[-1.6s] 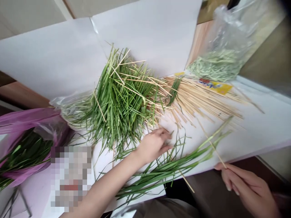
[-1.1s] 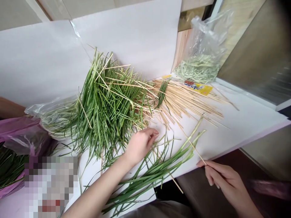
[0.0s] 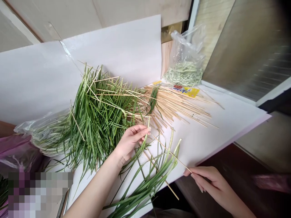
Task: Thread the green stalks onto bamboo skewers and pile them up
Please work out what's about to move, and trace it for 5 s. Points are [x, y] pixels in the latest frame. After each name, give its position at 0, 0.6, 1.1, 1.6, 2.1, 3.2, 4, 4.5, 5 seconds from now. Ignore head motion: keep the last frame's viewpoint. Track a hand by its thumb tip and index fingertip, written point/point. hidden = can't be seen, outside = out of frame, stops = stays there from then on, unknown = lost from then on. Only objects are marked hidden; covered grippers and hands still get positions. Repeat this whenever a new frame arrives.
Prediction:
bamboo skewer with green stalks: [174, 157] [172, 154] [172, 154] [172, 154] [172, 154] [177, 152] [180, 151] [170, 156] [171, 155]
green stalk: [137, 155] [137, 159] [137, 160] [139, 160] [140, 163] [154, 165] [156, 166] hidden hidden
green stalk: hidden hidden hidden hidden hidden hidden [142, 165] [137, 162] [137, 162]
left hand: [152, 129]/[149, 133] [154, 130]/[153, 134] [154, 132]/[153, 135] [155, 132]/[154, 136] [156, 132]/[154, 136] [161, 137]/[164, 143] [157, 145]/[153, 149] [152, 131]/[152, 134] [152, 133]/[154, 136]
right hand: [193, 171]/[185, 177] [193, 171]/[185, 178] [193, 171]/[185, 177] [193, 171]/[184, 177] [192, 170]/[183, 175] [198, 171]/[189, 177] [201, 171]/[192, 177] [193, 174]/[185, 177] [193, 172]/[185, 176]

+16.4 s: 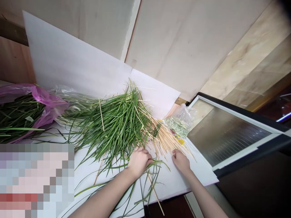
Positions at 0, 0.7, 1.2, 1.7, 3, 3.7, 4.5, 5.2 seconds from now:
bamboo skewer: hidden hidden hidden [169, 145] hidden [176, 187] [175, 179] [176, 179]
green stalk: hidden hidden hidden hidden hidden [141, 161] [156, 160] [159, 162]
left hand: [153, 161]/[151, 161] [150, 158]/[151, 158] [150, 159]/[151, 160] [150, 160]/[151, 160] [180, 154]/[172, 158] [159, 159]/[158, 158] [173, 150]/[168, 152] [175, 153]/[170, 154]
right hand: [173, 155]/[174, 153] [169, 152]/[171, 153] [172, 145]/[174, 147] [170, 148]/[172, 147] unknown

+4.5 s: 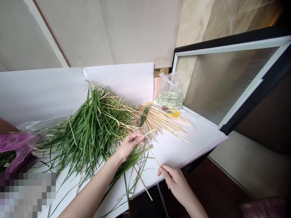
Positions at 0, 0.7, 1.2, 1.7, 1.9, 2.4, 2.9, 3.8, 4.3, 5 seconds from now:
bamboo skewer: [159, 164] [161, 163] [161, 163] [162, 164] [163, 164] [165, 166] [167, 167] [169, 170] [169, 169] [165, 166]
green stalk: [128, 155] [133, 155] [134, 156] [135, 156] [135, 157] [139, 170] [141, 169] [144, 171] [144, 172] [143, 175]
green stalk: hidden hidden hidden hidden hidden hidden hidden [133, 167] [132, 164] [133, 159]
left hand: [145, 137]/[146, 139] [149, 139]/[149, 140] [149, 139]/[150, 141] [151, 140]/[151, 143] [151, 141]/[151, 143] [158, 150]/[157, 155] [161, 155]/[159, 158] [149, 154]/[148, 152] [149, 151]/[146, 153] [149, 140]/[148, 142]
right hand: [161, 167]/[160, 178] [163, 165]/[162, 176] [163, 165]/[163, 177] [164, 166]/[163, 177] [164, 166]/[164, 177] [164, 166]/[164, 177] [165, 163]/[164, 175] [166, 162]/[164, 174] [166, 162]/[164, 174] [164, 165]/[164, 177]

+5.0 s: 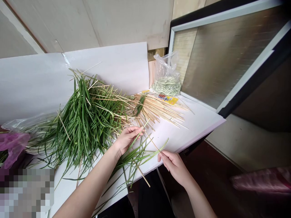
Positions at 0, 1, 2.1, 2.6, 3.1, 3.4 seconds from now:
bamboo skewer: [161, 154] [161, 154] [168, 158] [161, 153] stops
green stalk: [139, 163] [140, 166] [141, 168] [139, 170] stops
green stalk: [128, 150] [129, 152] [141, 158] [139, 163] stops
green stalk: hidden hidden [130, 155] [130, 147] stops
left hand: [144, 130]/[143, 132] [147, 131]/[144, 135] [150, 142]/[147, 142] [146, 128]/[144, 129] stops

